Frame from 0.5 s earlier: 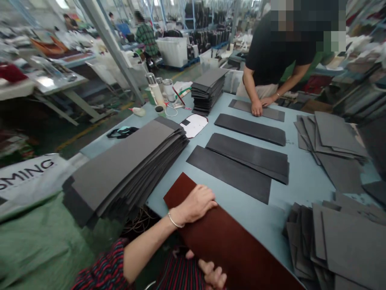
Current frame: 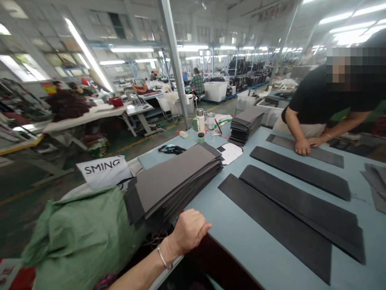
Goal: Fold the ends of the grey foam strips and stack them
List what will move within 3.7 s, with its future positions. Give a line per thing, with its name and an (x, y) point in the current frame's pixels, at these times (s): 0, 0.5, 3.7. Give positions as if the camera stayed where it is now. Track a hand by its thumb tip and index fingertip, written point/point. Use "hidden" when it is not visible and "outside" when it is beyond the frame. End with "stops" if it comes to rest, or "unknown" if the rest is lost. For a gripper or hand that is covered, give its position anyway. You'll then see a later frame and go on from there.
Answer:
grey foam strip on red-backed panel: (211, 264) (260, 177) (199, 151)
left hand: (207, 224)/(201, 231) (181, 200)/(192, 187) outside

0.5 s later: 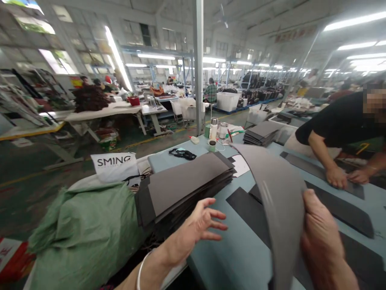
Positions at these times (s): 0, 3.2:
grey foam strip on red-backed panel: (279, 197) (211, 160)
left hand: (208, 214)/(214, 200) outside

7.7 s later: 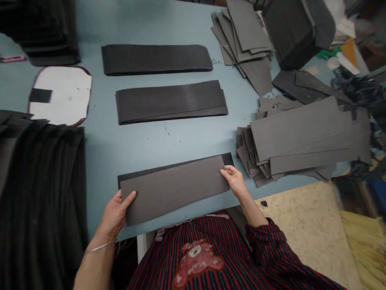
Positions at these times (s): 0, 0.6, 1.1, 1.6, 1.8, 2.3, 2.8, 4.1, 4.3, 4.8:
grey foam strip: (176, 189) (172, 195) (170, 190) (168, 189) (169, 188) (168, 188) (169, 187) (178, 184) stops
left hand: (137, 195)/(134, 187) (129, 201)/(128, 195) (131, 201)/(126, 196) (129, 200)/(122, 198) (129, 200)/(122, 198) (129, 199)/(122, 198) (131, 197)/(126, 196) (119, 198)/(116, 199) stops
right hand: (220, 171)/(221, 170) (217, 169)/(219, 170) (218, 168)/(220, 161) (217, 168)/(216, 164) (216, 167)/(216, 164) (216, 167)/(216, 164) (216, 167)/(216, 164) (210, 167)/(215, 161) stops

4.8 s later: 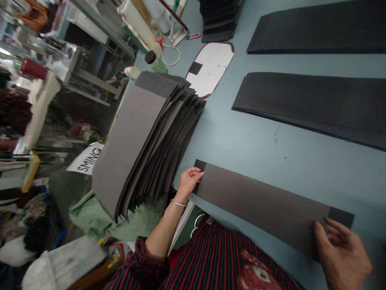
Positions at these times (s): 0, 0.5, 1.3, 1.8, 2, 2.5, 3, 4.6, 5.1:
grey foam strip: (256, 207) (249, 199) (259, 208) (260, 205) (258, 204) (251, 197) (241, 186) (230, 186) (226, 182)
black backing panel: (256, 207) (256, 207) (273, 224) (272, 219) (270, 217) (258, 204) (247, 193) (226, 187) (222, 182)
left hand: (205, 173)/(200, 172) (202, 174)/(197, 172) (310, 231)/(326, 229) (306, 234)/(326, 228) (310, 239)/(329, 230) (316, 260)/(339, 245) (254, 226)/(254, 225) unknown
right hand: (316, 220)/(327, 217) (313, 218)/(321, 213) (331, 266)/(341, 256) (325, 260)/(337, 255) (321, 257)/(334, 252) (310, 247)/(321, 243) (310, 210)/(314, 200) (214, 141)/(217, 136) (214, 140)/(215, 140)

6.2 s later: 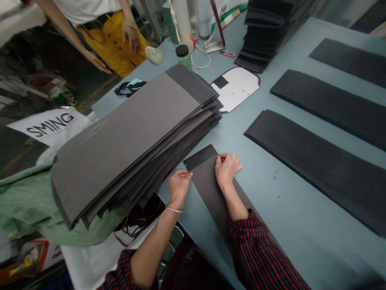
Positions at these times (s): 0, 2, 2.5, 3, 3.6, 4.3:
grey foam strip: (220, 205) hidden (256, 229) (265, 230) (236, 218) (250, 252)
black backing panel: (220, 205) hidden (256, 229) (265, 230) (236, 218) (250, 252)

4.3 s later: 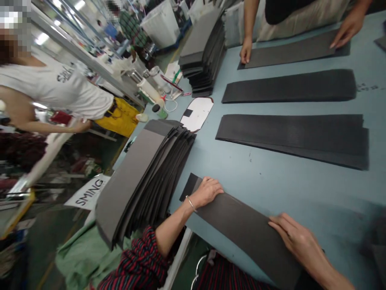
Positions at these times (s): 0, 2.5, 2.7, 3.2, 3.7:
grey foam strip: (244, 228) (227, 210) (230, 214) (231, 216) (234, 215)
black backing panel: (244, 228) (227, 210) (230, 214) (231, 216) (234, 215)
right hand: (273, 226)/(267, 221) (273, 234)/(273, 227) (273, 234)/(273, 226) (272, 231)/(273, 225) (255, 238)/(256, 217)

